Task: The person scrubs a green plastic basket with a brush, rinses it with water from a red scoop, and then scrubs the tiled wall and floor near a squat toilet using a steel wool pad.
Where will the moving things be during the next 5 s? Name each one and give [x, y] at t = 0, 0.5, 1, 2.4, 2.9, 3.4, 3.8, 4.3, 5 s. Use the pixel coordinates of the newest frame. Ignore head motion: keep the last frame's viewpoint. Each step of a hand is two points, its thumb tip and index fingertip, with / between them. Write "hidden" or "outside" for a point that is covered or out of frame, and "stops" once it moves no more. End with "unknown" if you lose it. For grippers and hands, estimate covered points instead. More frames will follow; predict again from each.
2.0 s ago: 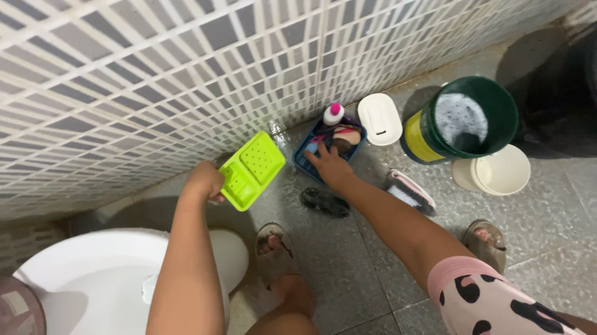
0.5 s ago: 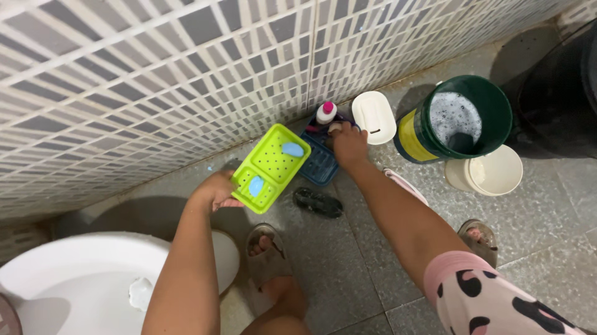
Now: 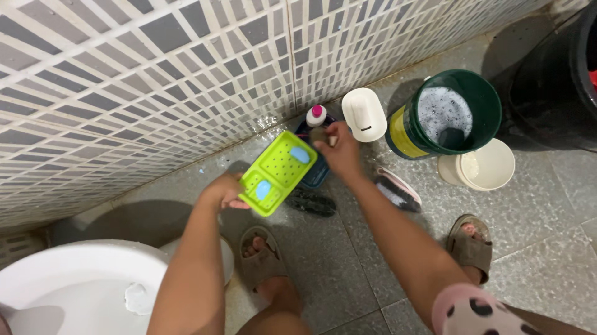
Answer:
lime green soap tray: [277, 173] [305, 165] [289, 165] [220, 201] stops
dark blue plastic basket: [315, 160] [315, 160] [315, 160] [315, 160] [304, 131] [269, 150] [245, 182] [254, 185] [254, 185]
brown pumice stone: [319, 137] [247, 197] stops
white oval soap dish: [364, 114] [366, 121] [367, 150] [343, 181] stops
black scrub brush: [312, 202] [312, 202] [312, 202] [312, 178] [306, 194] [301, 208] [298, 217] stops
dark green bucket with yellow label: [448, 115] [448, 115] [448, 115] [402, 162] [417, 167] stops
steel wool with green scouring pad: hidden hidden hidden hidden [444, 157] [337, 180] hidden hidden [393, 157]
left hand: [249, 188]/[255, 181] [280, 172]/[283, 181] [262, 160]/[243, 154] [326, 171]/[315, 167] [355, 147]/[356, 131] [311, 163]/[311, 157] [286, 215]/[286, 209] [346, 178]/[345, 180] [367, 163]/[371, 167]
right hand: [315, 149]/[324, 135] [369, 161]/[364, 144] [344, 176]/[339, 158] [380, 159]/[385, 156] [441, 161]/[438, 144] [348, 185]/[351, 162] [394, 157]/[398, 160] [385, 182]/[390, 179] [383, 176]/[391, 167]

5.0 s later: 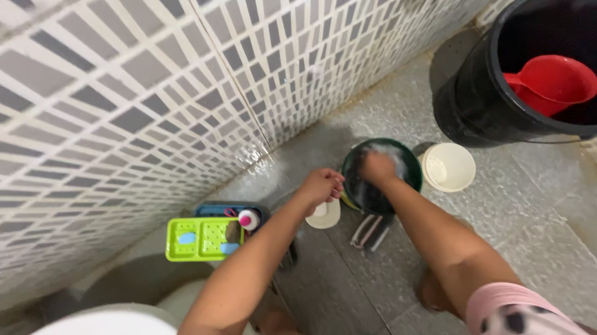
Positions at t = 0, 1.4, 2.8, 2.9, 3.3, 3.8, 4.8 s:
steel wool with green scouring pad: [366, 165] [358, 32] [352, 69] [363, 38] [275, 116] [343, 95] [302, 113]
left hand: [337, 176]/[342, 179] [269, 92]/[262, 98] [193, 118]/[197, 86] [139, 113]/[109, 79] [118, 115]/[53, 86] [122, 119]/[59, 87] [122, 120]/[63, 88]
right hand: [360, 184]/[366, 174] [339, 38]/[367, 25] [357, 64]/[347, 62] [349, 56]/[363, 52] [281, 119]/[276, 126] [350, 94]/[348, 95] [297, 114]/[303, 116]

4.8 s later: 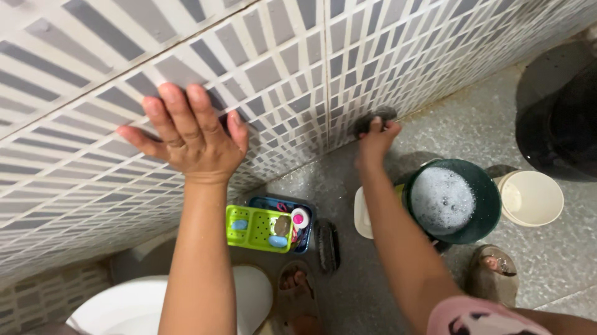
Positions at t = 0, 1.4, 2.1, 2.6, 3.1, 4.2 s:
steel wool with green scouring pad: [375, 122] [313, 167] [324, 159] [320, 164] [315, 165] [276, 170]
left hand: [228, 119]/[191, 88] [230, 118]/[200, 83] [231, 119]/[206, 83] [233, 118]/[206, 85] [235, 119]/[210, 87] [236, 118]/[216, 86]
right hand: [370, 122]/[375, 125] [314, 161]/[310, 158] [320, 154]/[322, 152] [318, 157]/[321, 156] [316, 158]/[313, 156] [293, 159]/[297, 153]

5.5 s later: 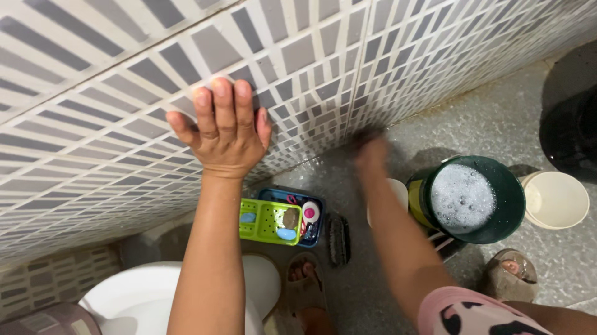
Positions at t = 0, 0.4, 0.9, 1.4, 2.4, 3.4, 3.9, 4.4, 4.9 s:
steel wool with green scouring pad: [367, 140] [323, 133] [244, 129] [236, 157] outside [277, 131] [280, 96] [339, 142] [588, 155]
left hand: [257, 116]/[241, 84] [260, 114]/[252, 85] [183, 131]/[178, 123] [114, 180]/[94, 173] [21, 243]/[32, 217] [192, 131]/[199, 160] [234, 126]/[233, 153] [308, 168]/[313, 165] [492, 161]/[487, 148]
right hand: [375, 129]/[370, 122] [338, 126]/[356, 116] [247, 138]/[233, 137] [255, 176]/[222, 165] outside [292, 147]/[267, 144] [297, 117]/[265, 110] [354, 160]/[332, 152] [596, 184]/outside

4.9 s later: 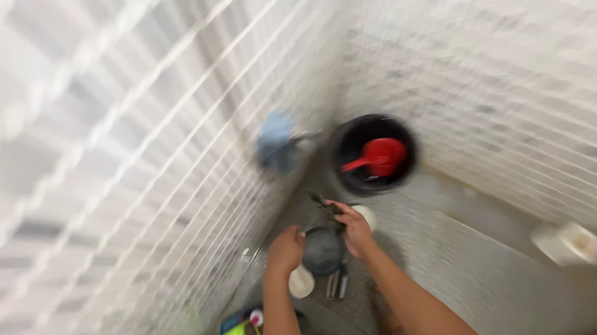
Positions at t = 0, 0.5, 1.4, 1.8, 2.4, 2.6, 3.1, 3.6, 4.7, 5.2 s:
steel wool with green scouring pad: [327, 208] outside outside outside hidden hidden hidden hidden hidden outside
left hand: [303, 233]/[299, 226] outside outside outside unknown
right hand: [339, 217]/[329, 203] outside outside unknown

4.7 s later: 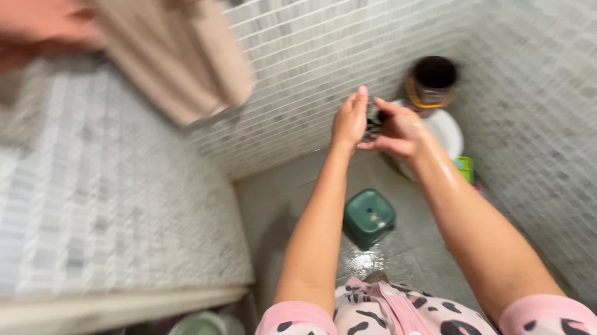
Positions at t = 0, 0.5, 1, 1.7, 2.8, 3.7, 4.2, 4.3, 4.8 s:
steel wool with green scouring pad: [373, 121] [488, 90] [545, 98] [494, 99] [507, 88] [439, 89] [405, 79] [419, 75] [396, 119]
camouflage bucket with orange handle: [432, 84] [432, 84] [432, 84] [432, 84] [432, 84] [422, 41] [354, 103] [351, 111] [349, 116]
left hand: [360, 90]/[364, 94] [482, 47]/[489, 67] [530, 63]/[534, 80] [490, 89]/[495, 92] [490, 97]/[493, 100] [414, 62]/[415, 59] [365, 99]/[361, 95] [363, 109]/[361, 107] [379, 111]/[378, 111]
right hand: [379, 101]/[362, 109] [502, 84]/[489, 78] [578, 80]/[556, 78] [516, 75]/[509, 76] [517, 91]/[520, 77] [436, 97]/[440, 88] [403, 82]/[400, 77] [413, 79]/[411, 76] [395, 124]/[394, 116]

